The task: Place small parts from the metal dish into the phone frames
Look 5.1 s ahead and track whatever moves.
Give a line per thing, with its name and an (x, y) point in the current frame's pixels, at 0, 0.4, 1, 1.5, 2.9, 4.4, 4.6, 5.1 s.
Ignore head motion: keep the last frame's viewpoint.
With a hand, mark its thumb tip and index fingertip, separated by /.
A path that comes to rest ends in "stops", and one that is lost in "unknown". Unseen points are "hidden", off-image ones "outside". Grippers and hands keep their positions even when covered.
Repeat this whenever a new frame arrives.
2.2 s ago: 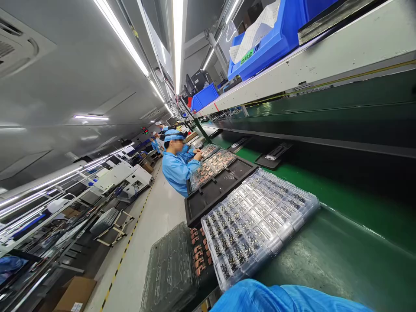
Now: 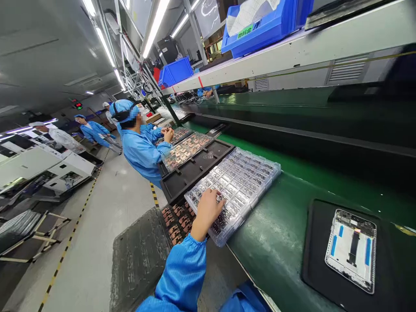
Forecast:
silver phone frame: (352, 249) (352, 249) (352, 249) (346, 236) outside outside outside outside
black foam tray: (348, 257) (348, 257) (348, 257) (343, 248) outside outside outside outside
small black circuit board: (221, 198) (297, 228) (349, 267) (346, 267) outside outside outside outside
left hand: (222, 200)/(221, 196) (296, 225)/(294, 228) (348, 262)/(348, 264) (337, 262)/(355, 240) outside outside outside outside

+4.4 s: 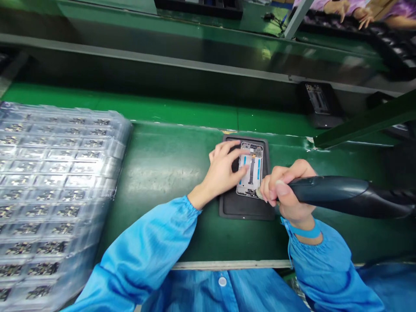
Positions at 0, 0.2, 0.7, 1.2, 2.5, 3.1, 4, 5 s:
black electric screwdriver: (332, 192) (326, 193) outside (402, 184) (336, 172) (332, 171) (364, 192) (224, 188)
silver phone frame: (250, 170) (249, 170) (249, 181) (252, 196) (254, 212) (254, 213) (254, 214) (257, 85)
black foam tray: (247, 177) (246, 178) (246, 184) (247, 198) (251, 216) (250, 216) (252, 216) (261, 86)
small black circuit board: (251, 192) (250, 193) (251, 204) (253, 222) (258, 242) (258, 241) (257, 242) hidden
left hand: (243, 168)/(248, 155) (240, 147)/(243, 141) (240, 156)/(240, 153) (243, 169)/(242, 166) (244, 188)/(249, 182) (245, 189)/(250, 182) (258, 253)/(256, 199) (232, 113)/(233, 99)
right hand: (273, 184)/(284, 187) (270, 181)/(280, 184) (379, 171)/(365, 178) (357, 166)/(357, 175) (286, 167)/(288, 171) (285, 167)/(288, 171) (324, 169)/(306, 185) (206, 191)/(209, 183)

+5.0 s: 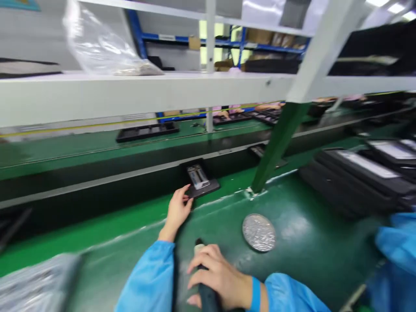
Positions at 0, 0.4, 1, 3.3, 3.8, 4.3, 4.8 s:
black electric screwdriver: (206, 286) (200, 260) (215, 290) hidden hidden (250, 281) (259, 297)
silver phone frame: (198, 177) (211, 202) stops
black foam tray: (199, 179) (211, 206) stops
silver phone frame: outside outside outside (196, 297) (199, 291) stops
black foam tray: outside outside outside (189, 298) (198, 292) stops
left hand: (192, 197)/(190, 186) (173, 193)/(174, 189) (174, 211)/(176, 203) outside outside outside outside
right hand: (187, 303)/(187, 289) (193, 281)/(180, 262) (205, 284)/(191, 270) unknown

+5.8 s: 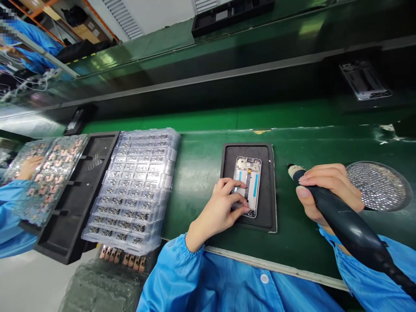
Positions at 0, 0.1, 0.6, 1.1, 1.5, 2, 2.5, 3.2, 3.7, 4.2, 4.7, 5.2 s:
black electric screwdriver: (344, 224) (345, 223) (346, 221) (346, 221) (345, 220) (345, 220) (393, 206) outside outside outside (384, 183) (370, 187)
silver phone frame: (246, 186) (246, 186) (246, 186) (246, 186) (246, 186) (246, 186) (253, 182) (281, 167) (280, 167) (284, 167) (287, 168) (289, 168)
black foam tray: (248, 187) (248, 187) (248, 187) (248, 187) (248, 187) (248, 187) (257, 181) (283, 165) (281, 164) (284, 165) stops
small black circuit board: (250, 212) (249, 213) (263, 208) (261, 208) (262, 208) (261, 208) (259, 208) (287, 192) (287, 193) stops
left hand: (247, 209)/(246, 210) (247, 210)/(245, 211) (260, 206)/(257, 206) (260, 208)/(259, 210) (258, 204)/(257, 210) (257, 203)/(254, 199) (258, 208)/(256, 194) (277, 189)/(285, 177) (278, 189)/(284, 178) (277, 189)/(288, 178) (280, 190)/(292, 180) (275, 156)/(285, 145)
right hand: (291, 185)/(300, 188) (291, 185)/(300, 188) (295, 182)/(302, 186) (292, 183)/(300, 187) (291, 183)/(298, 188) (290, 182)/(298, 186) (340, 187)/(331, 183) outside outside outside (322, 179)/(330, 180) (298, 179)/(318, 182)

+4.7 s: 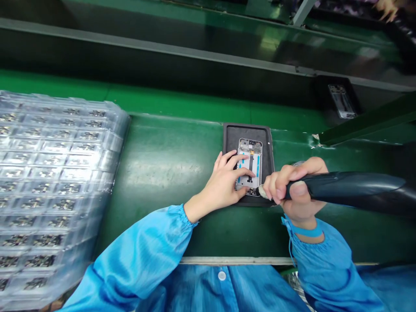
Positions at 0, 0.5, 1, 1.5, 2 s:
black electric screwdriver: (341, 188) (330, 191) (407, 198) (407, 181) (401, 182)
silver phone frame: (249, 167) (250, 168) (245, 176) (240, 192) (241, 195)
black foam tray: (248, 166) (248, 166) (246, 174) (245, 184) (245, 187)
small black circuit board: (253, 192) (251, 191) (248, 201) (245, 218) (246, 221)
left hand: (243, 188)/(253, 179) (241, 156)/(250, 146) (240, 149)/(242, 147) (239, 155)/(236, 158) (240, 160)/(237, 162)
right hand: (296, 184)/(295, 183) (272, 183)/(285, 185) (355, 177)/(352, 184) (361, 159)/(362, 170) (352, 161)/(356, 171)

